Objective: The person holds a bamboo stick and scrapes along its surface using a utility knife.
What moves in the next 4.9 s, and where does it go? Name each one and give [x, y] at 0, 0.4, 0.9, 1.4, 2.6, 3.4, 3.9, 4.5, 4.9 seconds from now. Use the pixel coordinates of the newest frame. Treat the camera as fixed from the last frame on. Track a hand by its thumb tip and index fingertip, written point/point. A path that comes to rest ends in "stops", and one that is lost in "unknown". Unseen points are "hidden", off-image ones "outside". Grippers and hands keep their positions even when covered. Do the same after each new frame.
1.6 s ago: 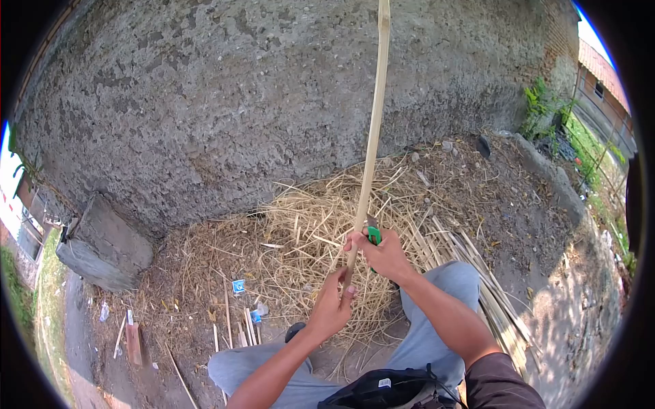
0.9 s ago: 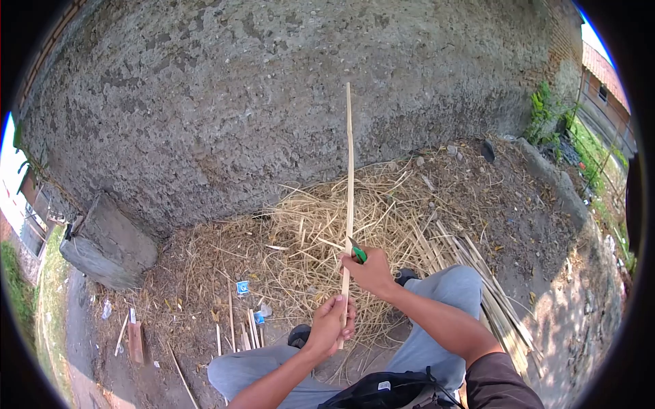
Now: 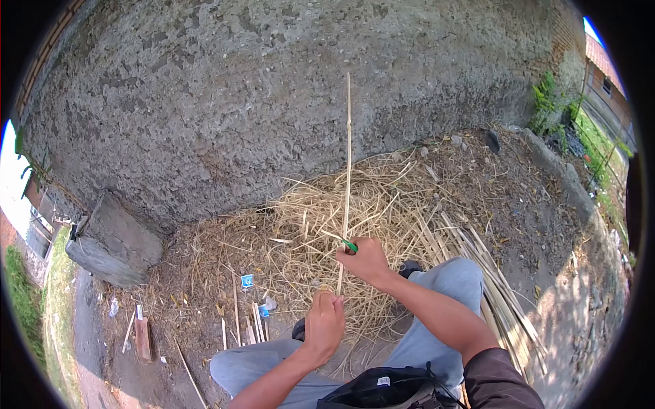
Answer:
long flat bamboo strip: [347, 199] [346, 190] [332, 189] [370, 246] [344, 265] [325, 273] [327, 292] [329, 303] [334, 301]
green utility knife: [352, 247] [351, 245] [409, 213] [435, 200] [389, 239] [381, 242] [357, 242] [356, 260] [359, 252]
left hand: [341, 300]/[334, 300] [332, 290]/[330, 291] [259, 330]/[260, 324] [212, 386]/[211, 377] [187, 363]/[183, 358] [323, 276]/[332, 286] [322, 296]/[330, 307] [325, 301]/[336, 311] [327, 296]/[342, 307]
right hand: [342, 252]/[350, 254] [340, 249]/[351, 258] [407, 179]/[392, 191] [434, 172]/[422, 172] [377, 215]/[375, 226] [373, 226]/[368, 228] [362, 249]/[363, 238] [356, 263]/[368, 262] [341, 252]/[346, 260]

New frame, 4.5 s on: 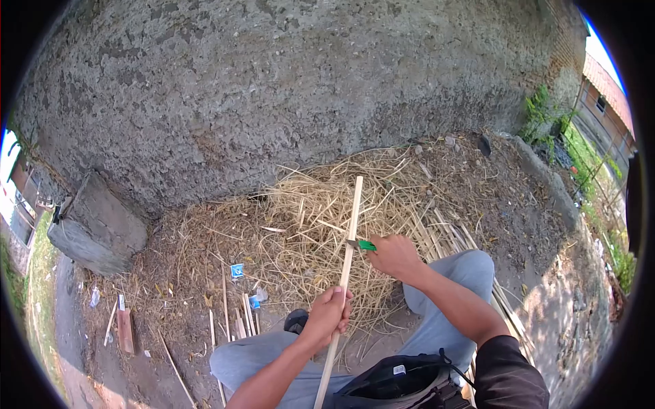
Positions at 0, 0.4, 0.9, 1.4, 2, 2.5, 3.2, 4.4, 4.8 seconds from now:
long flat bamboo strip: [343, 289] [348, 288] [354, 274] [349, 281] [346, 272] [348, 260] [330, 265] [318, 300] [324, 267]
green utility knife: [368, 246] [374, 238] [380, 227] [381, 237] [371, 241] [367, 242] [352, 238] [387, 218] [368, 231]
left hand: [339, 288]/[349, 298] [341, 283]/[355, 294] [348, 303]/[359, 317] [336, 304]/[343, 323] [337, 311]/[340, 328] [334, 305]/[342, 322] [326, 305]/[335, 324] [303, 345]/[311, 356] [319, 319]/[327, 326]
right hand: [369, 249]/[379, 248] [356, 237]/[360, 245] [374, 234]/[375, 235] [388, 239]/[390, 240] [380, 243]/[381, 243] [375, 242]/[376, 240] [358, 237]/[359, 236] [395, 223]/[395, 221] [378, 233]/[375, 231]

